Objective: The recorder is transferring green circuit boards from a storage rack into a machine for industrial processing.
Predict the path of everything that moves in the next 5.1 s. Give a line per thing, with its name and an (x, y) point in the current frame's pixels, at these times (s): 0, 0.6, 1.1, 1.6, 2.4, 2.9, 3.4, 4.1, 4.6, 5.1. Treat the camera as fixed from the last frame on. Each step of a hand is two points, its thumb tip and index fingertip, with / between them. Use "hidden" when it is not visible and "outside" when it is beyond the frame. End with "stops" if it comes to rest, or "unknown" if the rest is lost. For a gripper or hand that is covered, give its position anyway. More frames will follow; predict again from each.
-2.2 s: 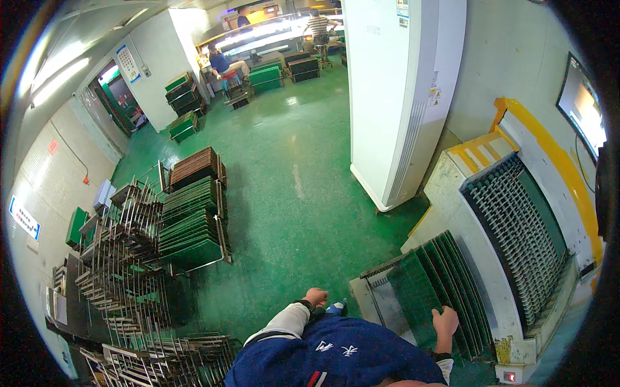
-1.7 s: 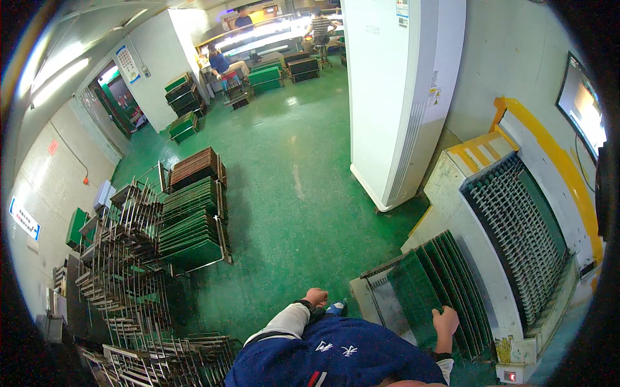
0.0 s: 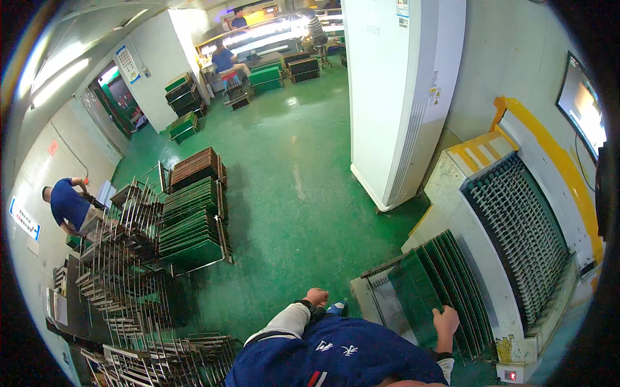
green circuit board: (417, 300) (417, 300) (416, 301) (426, 309) (534, 257) (530, 244) (541, 221) stops
left hand: (328, 295)/(325, 295) (328, 294)/(325, 295) (327, 295)/(325, 296) (322, 293)/(321, 296) (334, 287)/(332, 289) (315, 298)/(313, 294) (324, 292)/(322, 291) (319, 295)/(318, 294) (312, 302)/(310, 301) (326, 289)/(325, 292)
right hand: (436, 312)/(446, 309) (436, 312)/(445, 309) (436, 312)/(446, 309) (430, 314)/(436, 315) (540, 313)/(541, 306) (527, 271)/(526, 270) (530, 247)/(523, 244) (512, 242)/(517, 243) (505, 244)/(508, 242) (443, 311)/(452, 301)

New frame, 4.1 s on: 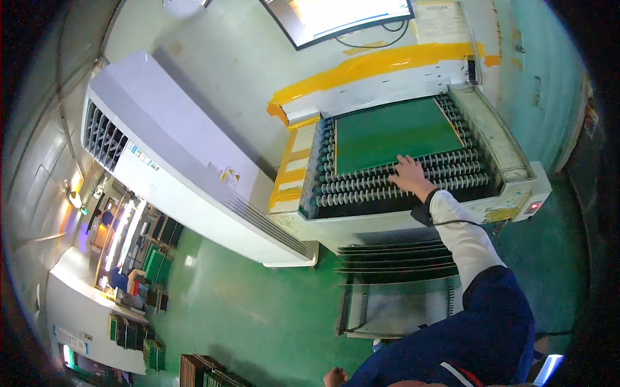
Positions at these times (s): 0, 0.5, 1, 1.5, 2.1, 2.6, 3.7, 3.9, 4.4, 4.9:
green circuit board: (399, 287) (399, 287) (399, 287) (402, 288) (405, 202) (416, 203) (404, 187) (411, 182) (416, 179) (432, 164)
left hand: (341, 367)/(341, 367) (345, 374)/(344, 375) (340, 359)/(342, 360) (336, 360)/(339, 362) (336, 350)/(338, 352) (335, 355)/(335, 357) (334, 358)/(334, 359) (334, 356)/(333, 358) (339, 347)/(338, 349) (344, 336)/(344, 337)
right hand: (392, 178)/(398, 168) (384, 196)/(385, 188) (404, 294)/(401, 281) (405, 284)/(411, 281) (478, 204)/(475, 196) (449, 224)/(454, 227) (418, 218)/(414, 224) (416, 218)/(410, 223) (410, 222)/(405, 230) (409, 282)/(408, 275)

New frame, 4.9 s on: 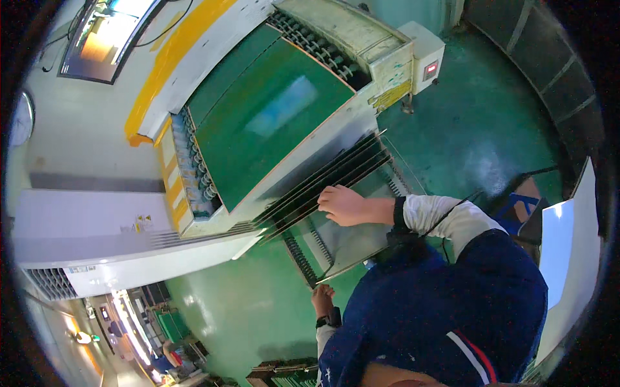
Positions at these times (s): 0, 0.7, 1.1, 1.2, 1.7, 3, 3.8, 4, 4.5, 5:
left hand: (322, 287)/(323, 287) (310, 223)/(299, 214) (313, 226)/(300, 217) (315, 227)/(300, 218) stops
right hand: (329, 218)/(323, 212) (409, 104)/(408, 104) (433, 88)/(438, 88) (431, 86)/(436, 86) stops

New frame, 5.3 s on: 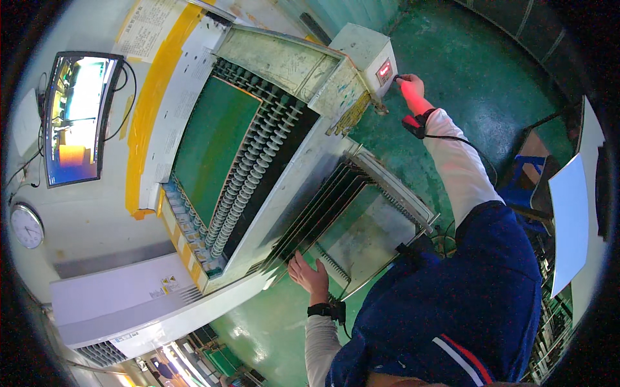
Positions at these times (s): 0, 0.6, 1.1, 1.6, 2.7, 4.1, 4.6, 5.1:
green circuit board: (341, 221) (341, 221) (341, 221) (341, 221) (341, 221) (277, 246) (242, 182) (246, 192)
right hand: (397, 78)/(400, 77) (397, 78)/(400, 77) (397, 78)/(399, 77) (396, 80)/(399, 79) (334, 246)/(324, 240) (264, 246)/(263, 235) (291, 175)/(292, 172) (282, 202)/(286, 202)

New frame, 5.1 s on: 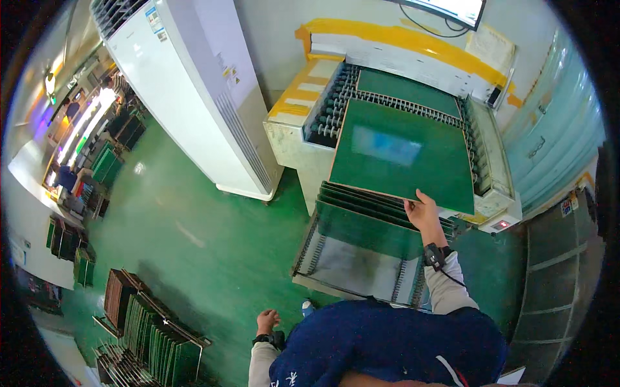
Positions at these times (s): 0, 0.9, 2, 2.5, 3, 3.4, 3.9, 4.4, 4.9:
green circuit board: (405, 153) (407, 144) stops
green circuit board: (370, 230) (370, 230) (367, 228) (363, 230) stops
left hand: (274, 311)/(276, 310) (276, 317)/(277, 317) (292, 317)/(293, 318) (310, 323)/(309, 323) (306, 324)/(304, 321) (304, 326)/(303, 320) (309, 314)/(310, 314) stops
right hand: (420, 189)/(418, 193) (419, 171)/(411, 176) (391, 226)/(395, 218) (387, 224)/(392, 214) stops

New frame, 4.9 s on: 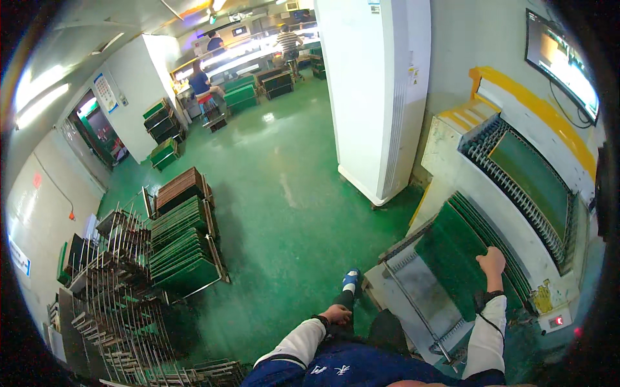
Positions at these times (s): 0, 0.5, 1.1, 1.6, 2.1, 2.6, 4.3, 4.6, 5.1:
green circuit board: (455, 256) (457, 257) (456, 257) (456, 256) (456, 257) (456, 257) (468, 253) (474, 246) (526, 194)
right hand: (479, 259)/(489, 253) (479, 259)/(489, 250) (478, 260)/(489, 252) (478, 259)/(489, 250) (479, 258)/(489, 250) (479, 260)/(490, 250) (498, 250)/(505, 239) (516, 238)/(524, 226) (553, 248)/(556, 237)

